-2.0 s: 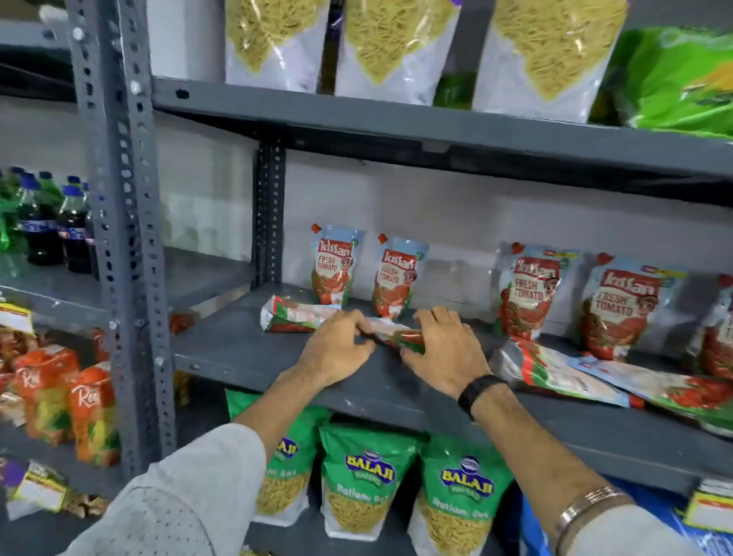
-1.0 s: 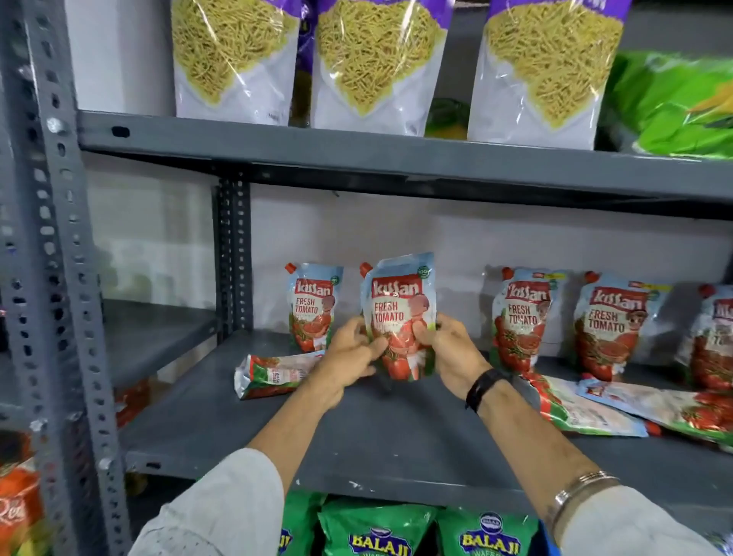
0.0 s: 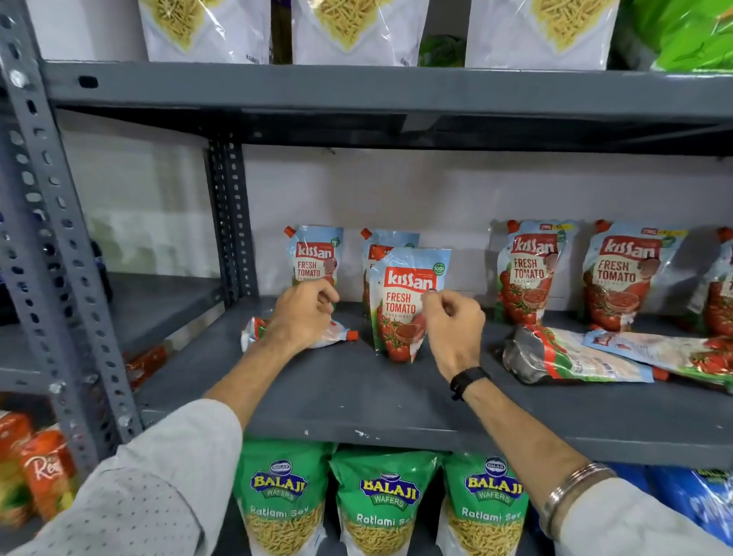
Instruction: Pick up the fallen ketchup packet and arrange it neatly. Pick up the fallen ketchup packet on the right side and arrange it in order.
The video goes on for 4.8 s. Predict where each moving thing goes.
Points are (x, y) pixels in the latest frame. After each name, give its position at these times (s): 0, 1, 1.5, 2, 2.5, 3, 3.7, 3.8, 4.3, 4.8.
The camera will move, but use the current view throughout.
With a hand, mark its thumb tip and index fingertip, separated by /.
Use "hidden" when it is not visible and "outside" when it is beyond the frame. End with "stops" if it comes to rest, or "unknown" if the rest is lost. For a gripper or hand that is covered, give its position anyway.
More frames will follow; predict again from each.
small Kissan ketchup pouch: (407, 304) (403, 302) (403, 302) (403, 302) (403, 302) (403, 302) (391, 301) (385, 302) stops
small Kissan ketchup pouch: (295, 334) (301, 281) (304, 294) (302, 300) stops
large Kissan ketchup pouch: (576, 359) (576, 359) (576, 359) (576, 359) (576, 359) (576, 359) (576, 359) (576, 359) (576, 359) (593, 358)
left hand: (324, 313)/(337, 303) (275, 278)/(290, 272) (274, 300)/(288, 292) (289, 345)/(287, 306) (289, 344)/(284, 307) (332, 357)/(328, 352) (381, 340)/(366, 317) (376, 339)/(362, 315) (420, 359)/(405, 364) (607, 381)/(577, 348)
right hand: (425, 297)/(427, 318) (306, 306)/(299, 306) (320, 317)/(319, 305) (313, 344)/(315, 319) (312, 341)/(317, 320) (416, 326)/(434, 332) (399, 342)/(405, 326) (394, 341)/(401, 327) (439, 334)/(434, 334) (634, 339)/(631, 346)

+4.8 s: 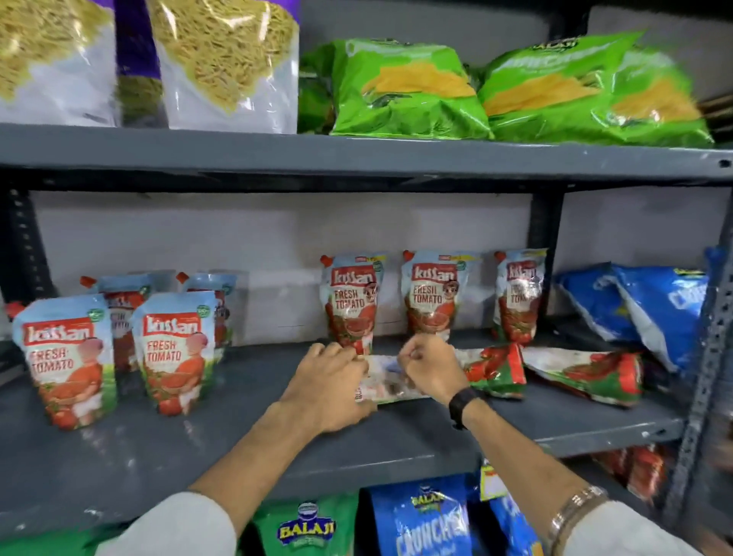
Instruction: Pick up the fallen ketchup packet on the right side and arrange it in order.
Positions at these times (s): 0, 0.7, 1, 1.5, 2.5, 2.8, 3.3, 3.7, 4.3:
large Kissan ketchup pouch: (384, 381) (348, 366) (321, 352) (348, 315) (352, 329) (360, 330) stops
large Kissan ketchup pouch: (481, 370) (481, 370) (481, 370) (481, 370) (481, 370) (481, 370) (455, 373) (461, 362) (456, 336)
left hand: (375, 404)/(362, 373) (340, 333)/(336, 345) (292, 328)/(306, 332) (314, 328)/(328, 343) (312, 299)/(322, 308) (321, 301)/(330, 306) (331, 337)/(331, 368) (428, 392)/(430, 399) (434, 344)/(442, 337)
right hand: (410, 358)/(402, 366) (377, 386)/(379, 403) (357, 345)/(350, 374) (384, 294)/(376, 314) (392, 359)/(380, 361) (394, 358)/(384, 360) (432, 384)/(428, 370) (449, 348)/(446, 348) (489, 298)/(482, 306)

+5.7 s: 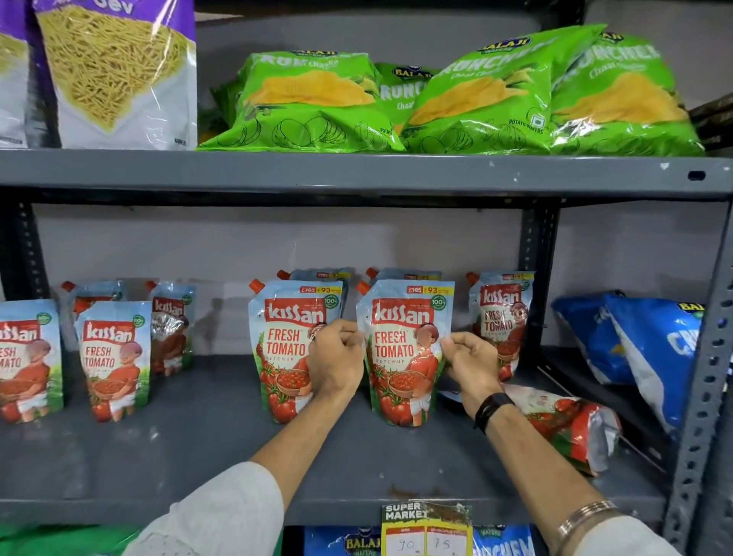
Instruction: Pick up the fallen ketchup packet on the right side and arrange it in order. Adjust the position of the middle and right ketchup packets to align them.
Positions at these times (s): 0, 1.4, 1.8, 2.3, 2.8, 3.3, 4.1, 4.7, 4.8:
large Kissan ketchup pouch: (555, 422) (540, 379) (540, 366) (533, 347) (526, 342) (522, 351) (537, 355) stops
left hand: (360, 332)/(359, 330) (470, 400)/(472, 397) (495, 364)/(509, 364) (489, 323)/(490, 344) (486, 322)/(488, 343) (498, 355)/(496, 355) (485, 379)/(476, 370) (403, 411)/(380, 374) (406, 413)/(382, 376)
right hand: (445, 348)/(438, 348) (526, 339)/(528, 340) (574, 313)/(567, 319) (582, 318)/(575, 313) (572, 313)/(564, 308) (565, 345)/(550, 343) (575, 360)/(577, 349) (408, 401)/(413, 380) (411, 401)/(416, 380)

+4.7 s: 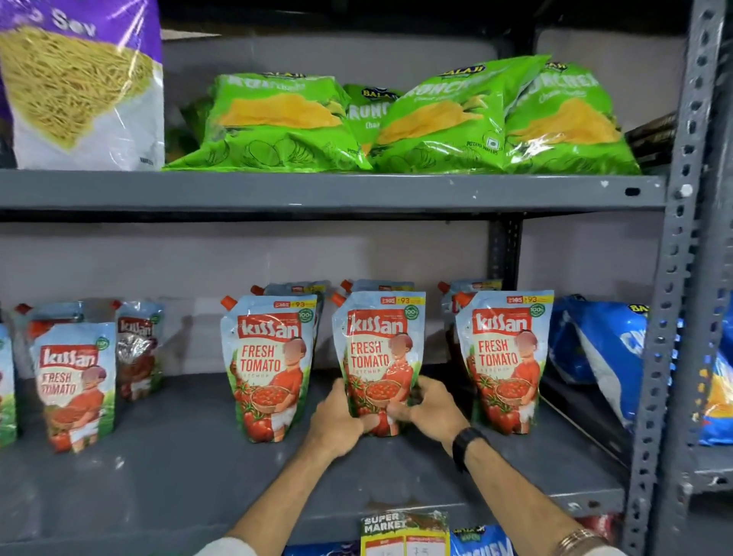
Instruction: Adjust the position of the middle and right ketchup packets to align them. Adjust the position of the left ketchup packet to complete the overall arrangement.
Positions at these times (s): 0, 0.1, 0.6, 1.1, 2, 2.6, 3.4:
large Kissan ketchup pouch: (379, 361) (381, 362) (392, 364) stops
left hand: (380, 422)/(357, 386) (383, 424)/(358, 388) (392, 429)/(366, 393) (257, 411)/(226, 395) (269, 429)/(260, 397) (54, 427)/(24, 423) outside
right hand: (385, 411)/(390, 391) (388, 412)/(392, 391) (396, 418)/(405, 397) (309, 422)/(327, 406) (293, 423)/(304, 401) (96, 437)/(125, 420) (44, 413)/(64, 423)

